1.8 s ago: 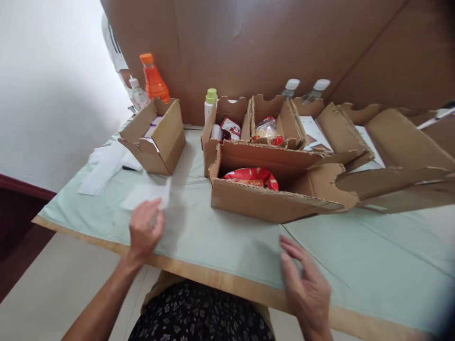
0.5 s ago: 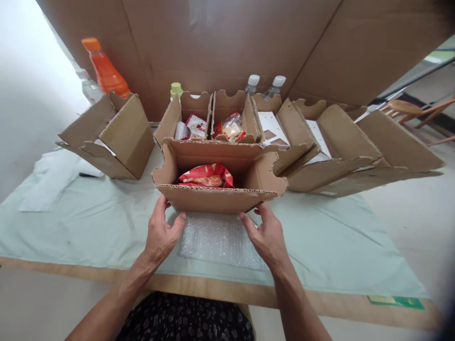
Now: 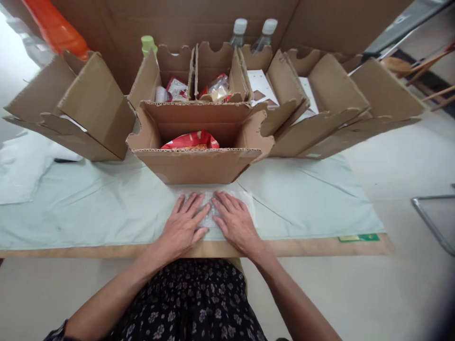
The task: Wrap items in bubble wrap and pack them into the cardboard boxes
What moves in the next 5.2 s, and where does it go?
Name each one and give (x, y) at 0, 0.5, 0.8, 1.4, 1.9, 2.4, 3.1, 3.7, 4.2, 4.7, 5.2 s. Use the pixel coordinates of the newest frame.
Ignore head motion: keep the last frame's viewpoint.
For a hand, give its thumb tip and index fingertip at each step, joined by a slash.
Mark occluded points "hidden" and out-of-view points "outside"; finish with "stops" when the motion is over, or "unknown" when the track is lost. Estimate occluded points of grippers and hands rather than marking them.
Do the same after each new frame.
cardboard box with red snack bags: (200, 148) (200, 148) (200, 148) (200, 148) (200, 148) (200, 148) (200, 148) (200, 148) (208, 146) (203, 138) (209, 155)
bubble wrap sheet: (212, 214) (208, 212) (207, 226) (198, 241) (197, 220) (198, 217) (194, 214) (210, 232) (235, 106) (220, 136) (39, 138)
left hand: (204, 226)/(211, 206) (180, 213)/(176, 203) (169, 213)/(173, 207) (179, 289)/(195, 260) (187, 239)/(189, 218) (186, 231)/(191, 223) (183, 217)/(184, 208) (202, 237)/(208, 223) (159, 167)/(165, 158) (164, 168)/(163, 141) (180, 198)/(162, 168)
right hand: (223, 214)/(217, 199) (245, 206)/(243, 198) (235, 239)/(238, 218) (215, 275)/(207, 257) (213, 255)/(202, 244) (212, 230)/(207, 222) (207, 225)/(201, 219) (215, 233)/(211, 221) (239, 117)/(250, 125) (222, 148)/(245, 145) (230, 190)/(236, 168)

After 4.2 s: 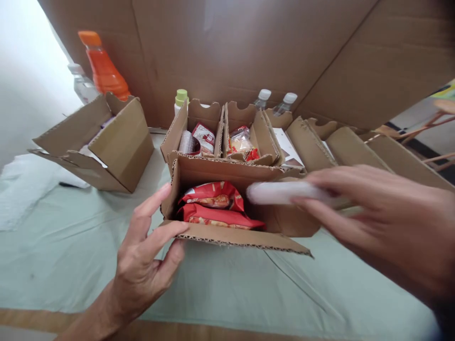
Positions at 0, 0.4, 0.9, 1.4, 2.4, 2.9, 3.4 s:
cardboard box with red snack bags: (235, 208) (229, 200) (228, 210) (324, 260) (108, 219) (97, 211) (131, 165)
bubble wrap sheet: (288, 193) (252, 203) (49, 205) stops
left hand: (176, 228)/(188, 222) (182, 230)/(192, 209) (192, 266)/(174, 218) outside/(195, 249) (136, 323)/(78, 299) (144, 307)/(99, 283) (148, 229)/(129, 196)
right hand: (277, 190)/(285, 195) (246, 207)/(271, 207) (257, 270)/(257, 229) outside/(348, 282) (152, 200)/(157, 166) (141, 209)/(142, 182) (178, 196)/(173, 190)

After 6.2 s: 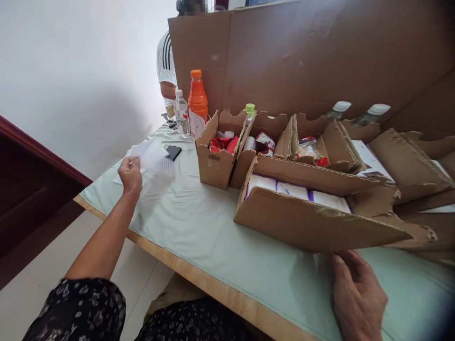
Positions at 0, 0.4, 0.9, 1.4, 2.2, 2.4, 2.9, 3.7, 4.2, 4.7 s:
bubble wrap sheet: hidden (220, 252) (260, 284) (268, 273) (276, 268) (270, 265) (277, 283) (271, 277) (277, 282) (280, 289)
right hand: (336, 254)/(335, 246) (267, 315)/(282, 278) (309, 307)/(297, 286) (285, 275)/(277, 255) (336, 296)/(321, 282) (327, 275)/(324, 267) (364, 340)/(347, 329) (297, 321)/(285, 293) (325, 306)/(324, 306) (337, 321)/(337, 285)

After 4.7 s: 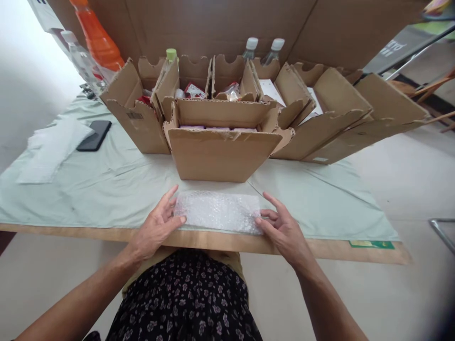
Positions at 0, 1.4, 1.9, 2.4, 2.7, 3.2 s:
cardboard box with purple and white packs: (224, 141) (224, 141) (224, 141) (224, 141) (220, 144) (167, 141)
bubble wrap sheet: (218, 211) (221, 119) (227, 121) stops
left hand: (182, 212)/(175, 187) (181, 123)/(182, 127) unknown
right hand: (255, 215)/(258, 194) (275, 132)/(269, 144) unknown

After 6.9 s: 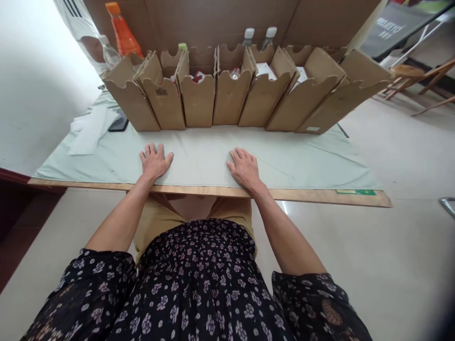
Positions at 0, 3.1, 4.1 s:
bubble wrap sheet: hidden (373, 43) (230, 143)
left hand: (169, 154)/(160, 145) (218, 143)/(213, 108) (224, 146)/(227, 138)
right hand: (228, 161)/(228, 153) (393, 18)/(396, 27) (318, 77)/(314, 81)

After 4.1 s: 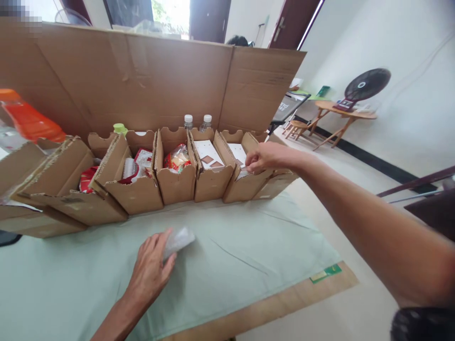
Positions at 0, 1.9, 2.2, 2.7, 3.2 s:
bubble wrap sheet: (178, 242) (175, 233) (189, 266) (186, 273) (189, 283)
bubble wrap sheet: hidden (244, 171) (226, 187) (180, 251) (182, 259)
left hand: (169, 250)/(173, 234) (167, 246)/(175, 240) (170, 272)/(180, 266) (168, 254)/(167, 230) (173, 259)/(178, 247)
right hand: (251, 169)/(248, 169) (250, 155)/(254, 162) (241, 196)/(236, 196) (218, 163)/(211, 167) unknown

